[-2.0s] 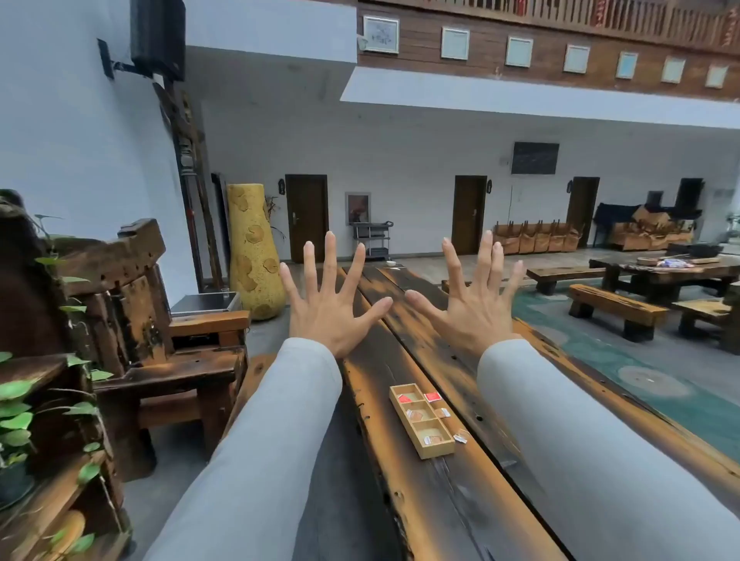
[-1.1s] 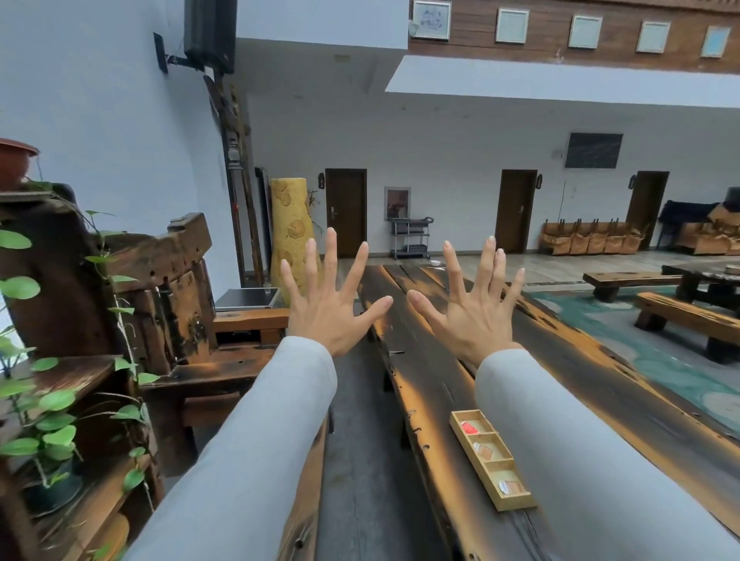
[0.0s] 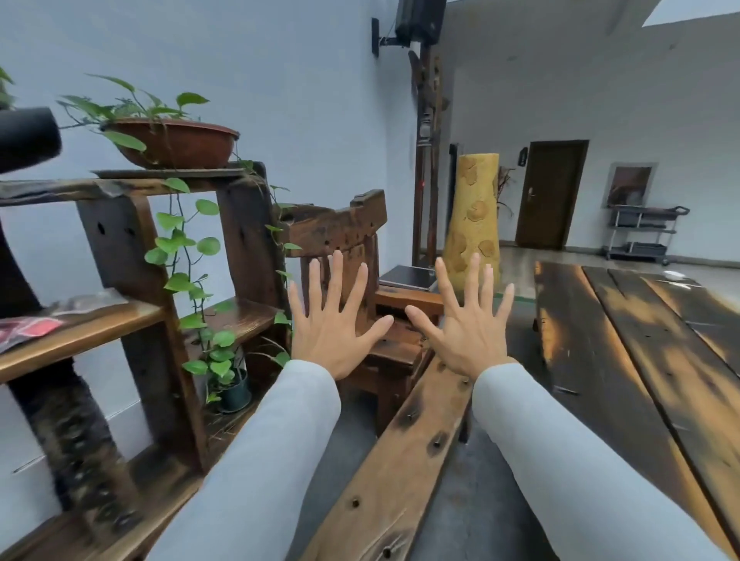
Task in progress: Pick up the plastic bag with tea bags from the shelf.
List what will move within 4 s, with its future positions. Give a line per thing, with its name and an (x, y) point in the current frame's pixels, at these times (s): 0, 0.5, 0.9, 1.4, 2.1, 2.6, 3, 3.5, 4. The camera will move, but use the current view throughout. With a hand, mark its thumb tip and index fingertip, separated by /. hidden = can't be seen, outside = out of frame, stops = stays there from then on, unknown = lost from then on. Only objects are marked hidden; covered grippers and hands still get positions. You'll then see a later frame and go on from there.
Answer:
clear zip bag of red tea bags: (18, 332) (18, 332) (18, 332) (18, 332) (18, 332) (18, 332) outside (0, 327) (6, 330)
left hand: (387, 314)/(359, 262) (241, 299)/(210, 255) (82, 309)/(40, 272) outside outside outside (13, 357)/outside (25, 327)/(19, 326) (27, 326)/(11, 323)
right hand: (412, 306)/(441, 258) (269, 298)/(294, 256) (118, 296)/(141, 253) outside outside (9, 374)/(3, 355) (13, 307)/(12, 317) (14, 285)/(12, 300) (33, 281)/(32, 297)

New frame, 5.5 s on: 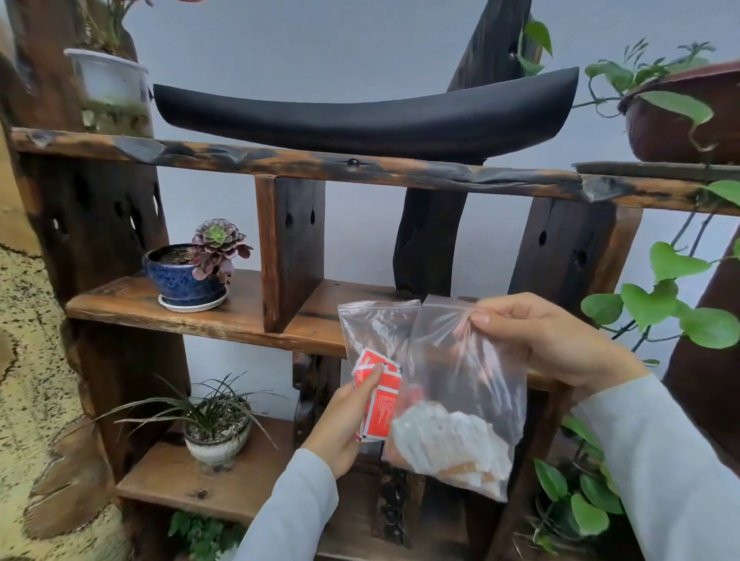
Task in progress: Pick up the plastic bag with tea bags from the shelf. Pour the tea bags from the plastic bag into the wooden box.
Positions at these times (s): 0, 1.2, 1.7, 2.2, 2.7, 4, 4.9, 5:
clear zip bag of red tea bags: (376, 364) (293, 426) (281, 483) (308, 516) outside hidden hidden hidden
clear zip bag for brown tea bags: (459, 399) (323, 434) (322, 504) (358, 551) outside hidden hidden hidden
bunch of brown and white tea bags: (449, 445) (290, 496) outside outside outside hidden hidden hidden
left hand: (386, 366)/(391, 372) (284, 461)/(290, 437) (262, 517)/(281, 495) outside/(300, 545) outside unknown
right hand: (469, 314)/(463, 342) (287, 446)/(300, 434) (279, 530)/(280, 516) outside outside unknown

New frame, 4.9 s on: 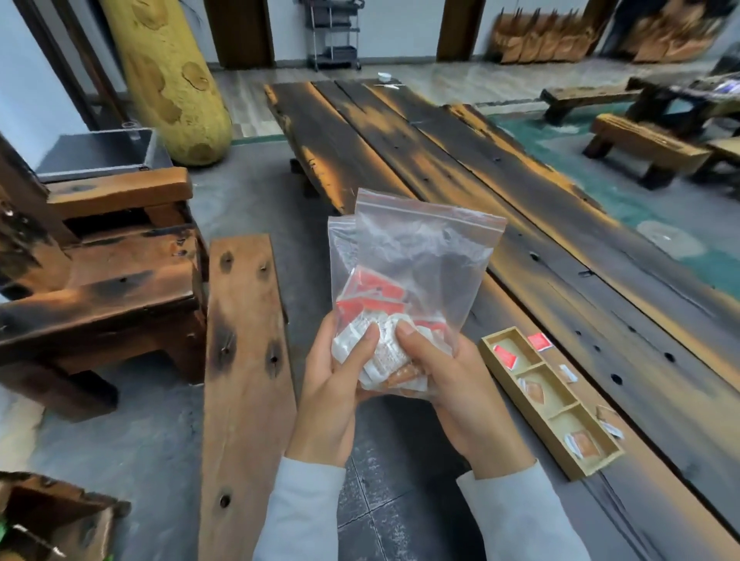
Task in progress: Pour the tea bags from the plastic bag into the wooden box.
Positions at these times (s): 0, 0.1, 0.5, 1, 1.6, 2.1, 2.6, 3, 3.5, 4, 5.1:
clear zip bag of red tea bags: (370, 291) (369, 290) (384, 290) (498, 266) (646, 235) (715, 252) (672, 224) (609, 183) (603, 185) (596, 196) (500, 258)
clear zip bag for brown tea bags: (416, 289) (416, 290) (437, 297) (546, 273) (679, 249) outside (703, 249) (638, 208) (641, 227) (663, 222) (606, 278)
bunch of brown and white tea bags: (390, 350) (386, 351) (396, 354) (503, 324) (631, 293) (692, 305) (652, 272) (594, 227) (594, 237) (629, 235) (589, 290)
left hand: (379, 329)/(375, 298) (379, 327)/(376, 298) (386, 330)/(394, 303) (499, 297)/(499, 276) (644, 263)/(634, 249) (707, 280)/(697, 264) (663, 248)/(663, 239) (598, 205)/(604, 199) (591, 201)/(600, 197) (586, 208)/(589, 201) (604, 262)/(589, 274)
right hand: (403, 329)/(390, 319) (400, 329)/(390, 316) (415, 337)/(405, 324) (520, 307)/(513, 297) (646, 280)/(626, 272) (708, 295)/(687, 289) (670, 268)/(663, 265) (615, 224)/(607, 221) (621, 234)/(625, 227) (654, 233)/(657, 219) (620, 270)/(626, 268)

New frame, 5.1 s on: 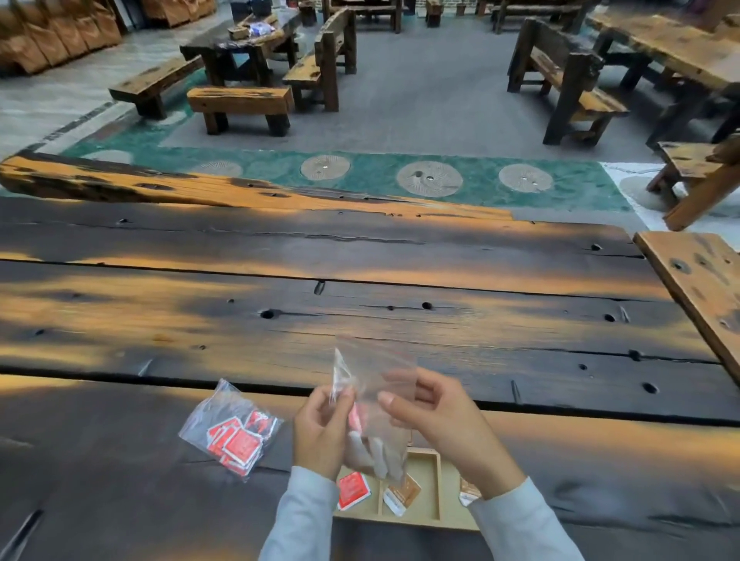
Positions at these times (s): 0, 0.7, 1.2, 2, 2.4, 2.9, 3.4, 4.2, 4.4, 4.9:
clear zip bag for brown tea bags: (373, 411) (396, 442) (415, 469) (422, 448) (428, 459) (421, 466) (470, 446) (500, 500) (517, 505) (525, 496)
bunch of brown and white tea bags: (376, 451) (410, 472) (424, 490) (435, 474) (434, 486) (428, 492) (478, 501) (540, 512) (557, 513) (562, 500)
left hand: (353, 390)/(351, 405) (384, 411)/(355, 411) (419, 425)/(416, 436) (415, 429)/(419, 434) (423, 439)/(423, 443) (407, 438)/(422, 451) (465, 446)/(466, 459) (439, 488)/(431, 466) (453, 494)/(446, 471) (459, 484)/(454, 466)
right hand: (380, 397)/(379, 378) (404, 451)/(402, 424) (417, 463)/(419, 438) (427, 443)/(427, 429) (427, 460)/(425, 443) (424, 465)/(425, 448) (462, 456)/(441, 459) (536, 487)/(519, 481) (554, 482)/(538, 478) (572, 478)/(549, 477)

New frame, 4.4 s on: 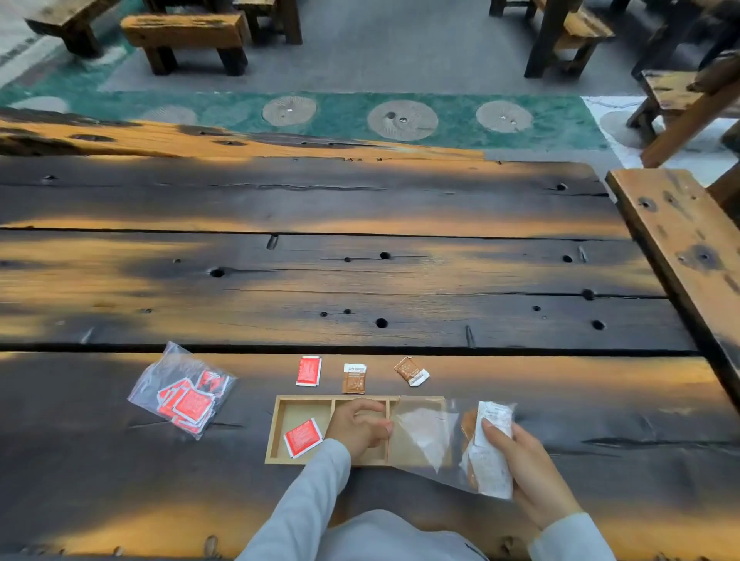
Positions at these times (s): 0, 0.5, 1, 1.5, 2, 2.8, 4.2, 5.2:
clear zip bag for brown tea bags: (451, 443) (456, 435) (458, 438) (458, 436) (462, 437) (461, 434) (468, 409) (308, 314)
bunch of brown and white tea bags: (487, 448) (488, 437) (486, 438) (476, 432) (461, 428) hidden hidden (410, 431)
left hand: (391, 437)/(386, 416) (400, 427)/(396, 411) (402, 431)/(396, 413) (397, 428)/(394, 411) (401, 427)/(397, 411) (398, 428)/(397, 412) (420, 409)/(413, 380) (292, 319)/(288, 311)
right hand: (486, 420)/(473, 417) (504, 415)/(485, 415) (517, 419)/(491, 417) (517, 422)/(493, 417) (521, 424)/(499, 420) (521, 414)/(498, 416) (524, 375)/(501, 371) (406, 432)/(395, 420)

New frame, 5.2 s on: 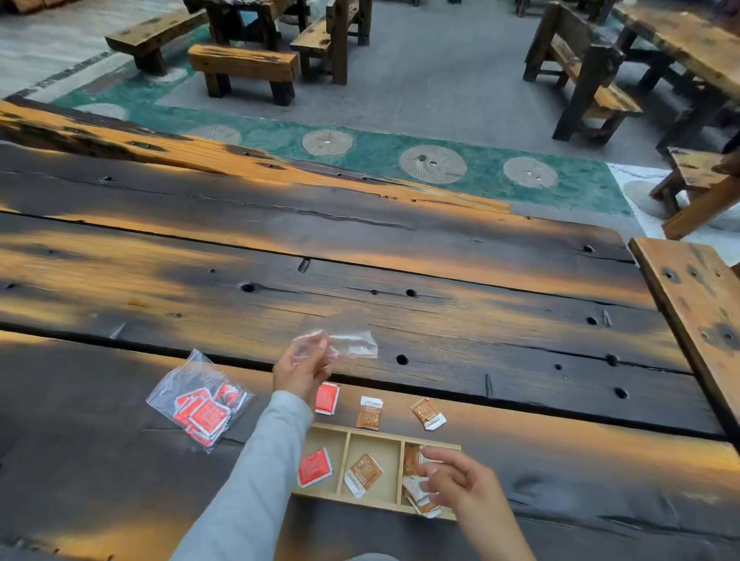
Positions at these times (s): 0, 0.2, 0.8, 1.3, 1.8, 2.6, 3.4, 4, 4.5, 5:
clear zip bag of red tea bags: (200, 401) (200, 401) (200, 401) (199, 399) (229, 373) (346, 421) (374, 441) (395, 446) (389, 440) (421, 423)
clear zip bag for brown tea bags: (335, 341) (307, 316) (281, 296) stops
left hand: (329, 346)/(327, 338) (293, 314)/(292, 320) (212, 420)/(192, 455) (221, 411)/(211, 436) (239, 395)/(225, 394) (313, 412)/(313, 392) (400, 400)/(390, 405) (400, 408)/(396, 403) (388, 414)/(396, 419) (411, 398)/(412, 410)
right hand: (430, 478)/(421, 464) (433, 492)/(424, 481) (423, 501)/(427, 494) (438, 483)/(441, 483) (445, 446)/(446, 449) (395, 409)/(380, 405) (389, 434)/(393, 419) (398, 429)/(401, 414) (391, 431)/(398, 422) (463, 428)/(446, 433)

